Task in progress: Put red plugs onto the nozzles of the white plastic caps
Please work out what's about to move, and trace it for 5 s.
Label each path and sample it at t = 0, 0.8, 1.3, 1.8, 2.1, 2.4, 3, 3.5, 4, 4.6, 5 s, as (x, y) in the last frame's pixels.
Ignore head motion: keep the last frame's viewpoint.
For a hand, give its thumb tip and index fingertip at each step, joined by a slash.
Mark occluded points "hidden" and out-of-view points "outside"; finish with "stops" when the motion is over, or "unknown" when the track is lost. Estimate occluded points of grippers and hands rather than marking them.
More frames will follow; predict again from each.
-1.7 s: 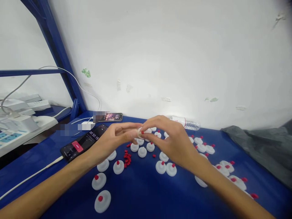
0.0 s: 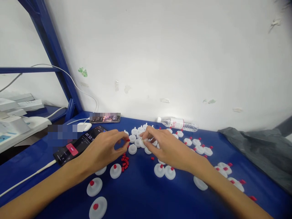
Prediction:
white plastic cap: (143, 143) (141, 143) (140, 151) (139, 159) (140, 164) stops
white plastic cap: (132, 149) (132, 149) (132, 149) (132, 149) (132, 149) (132, 149) (137, 147) (139, 144) (130, 147) (139, 146) (140, 154)
small red plug: (128, 143) (136, 146) (138, 150) (139, 154) (140, 159) stops
small red plug: hidden hidden hidden hidden hidden hidden (130, 139) (135, 142) (136, 142) (138, 143) hidden
left hand: (127, 142)/(129, 141) (136, 149)/(136, 144) (137, 164)/(137, 162) (128, 141)/(130, 142) (127, 145)/(131, 145) (127, 148)/(128, 150) (131, 140)/(131, 140) (136, 142)/(135, 144) (136, 157)/(142, 154) (130, 145)/(131, 144) (126, 154)/(127, 155)
right hand: (144, 143)/(142, 144) (139, 147)/(136, 146) (133, 155)/(129, 160) (137, 158)/(138, 157) (144, 148)/(141, 150) (147, 145)/(145, 148) (135, 153)/(133, 148) (139, 148)/(140, 148) (136, 151)/(139, 161) (139, 145)/(138, 143) (138, 147)/(138, 146)

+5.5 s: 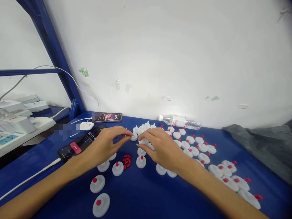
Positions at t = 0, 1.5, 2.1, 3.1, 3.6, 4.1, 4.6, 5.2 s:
white plastic cap: (143, 142) (135, 136) (142, 139) (141, 143) stops
small red plug: (132, 135) (135, 139) (142, 137) (142, 139) stops
small red plug: hidden hidden hidden (131, 138) (133, 138) (135, 138) (135, 141) (136, 145)
left hand: (133, 138)/(134, 137) (136, 144)/(139, 140) (126, 156)/(127, 158) (131, 139)/(134, 138) (133, 140)/(135, 140) (135, 140)/(137, 139) (135, 143)/(139, 142) (135, 146)/(138, 145)
right hand: (139, 146)/(138, 141) (137, 139)/(134, 140) (143, 138)/(141, 138) (148, 135)/(147, 136) (151, 131)/(149, 133) (140, 138)/(142, 137) (139, 139)/(141, 140) (141, 141)/(139, 143)

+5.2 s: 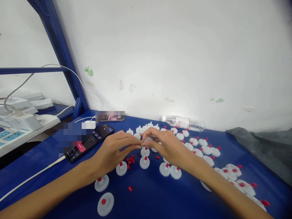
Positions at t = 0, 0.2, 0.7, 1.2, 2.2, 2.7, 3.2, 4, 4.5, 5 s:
white plastic cap: (149, 140) (149, 140) (147, 141) (144, 139) (153, 134) (150, 139) stops
small red plug: (141, 145) (142, 146) (141, 146) (141, 145) (153, 130) (151, 135) (151, 135) hidden hidden hidden
small red plug: (158, 158) (158, 158) (158, 158) (158, 158) (158, 158) (158, 158) (149, 148) (133, 130) (136, 133) hidden
left hand: (140, 146)/(143, 145) (140, 147)/(143, 145) (141, 149)/(144, 147) (144, 149)/(143, 128) (131, 132)/(133, 128) (131, 134)/(133, 132) (130, 129)/(132, 131) (137, 137)/(137, 125) (136, 133)/(142, 125) (136, 135)/(137, 130)
right hand: (145, 141)/(143, 143) (146, 142)/(143, 143) (145, 143)/(142, 141) (142, 147)/(140, 147) (152, 132)/(153, 133) (159, 139)/(159, 143) (165, 153)/(164, 158) (135, 131)/(132, 130) (136, 135)/(129, 135) (136, 135)/(131, 132)

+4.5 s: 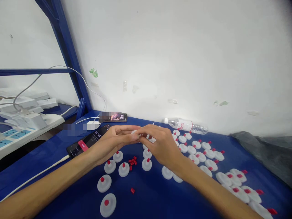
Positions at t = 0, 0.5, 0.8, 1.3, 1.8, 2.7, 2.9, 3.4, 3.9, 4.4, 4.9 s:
white plastic cap: (135, 134) (132, 135) (128, 135) (127, 137) stops
white plastic cap: hidden hidden hidden (136, 135) (131, 125) (132, 128) (135, 130) (134, 133) (135, 136) (137, 139) (137, 139)
small red plug: hidden hidden hidden hidden (141, 126) (145, 129) (148, 123) (143, 129) (140, 135) stops
left hand: (140, 135)/(145, 127) (139, 137)/(140, 131) (134, 133)/(134, 134) (138, 138)/(143, 129) (137, 130)/(136, 121) (135, 131)/(135, 122) (138, 135)/(139, 123) (139, 138)/(140, 126) (138, 141)/(142, 132) (125, 129)/(132, 129) (136, 139)/(138, 125)
right hand: (139, 137)/(133, 136) (139, 136)/(134, 134) (139, 142)/(134, 139) (140, 130)/(133, 131) (142, 128)/(140, 127) (145, 132)/(141, 127) (144, 125)/(143, 124) (141, 129)/(140, 135) (142, 135)/(142, 143) (140, 124)/(150, 133) (140, 122)/(149, 133)

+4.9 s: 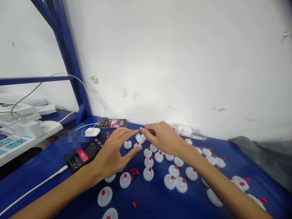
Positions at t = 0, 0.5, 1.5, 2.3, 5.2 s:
white plastic cap: (140, 138) (133, 135) (135, 137) (135, 138) hidden
small red plug: hidden (140, 170) (146, 133) hidden hidden
left hand: (138, 147)/(140, 133) (133, 142)/(134, 128) (135, 143)/(138, 130) (136, 144)/(140, 130) (130, 140)/(137, 138)
right hand: (142, 130)/(151, 141) (144, 165)/(144, 165) (146, 134)/(142, 132) (142, 132)/(147, 146) (178, 145)/(174, 153)

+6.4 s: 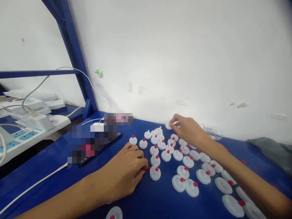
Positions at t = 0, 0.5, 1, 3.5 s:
white plastic cap: (169, 125) (190, 184) (172, 205) hidden
left hand: (143, 169)/(145, 175) (146, 157)/(152, 160) (152, 161)/(163, 156) (148, 170)/(155, 169)
right hand: (172, 125)/(171, 126) (184, 188)/(187, 174) outside/(174, 218) unknown

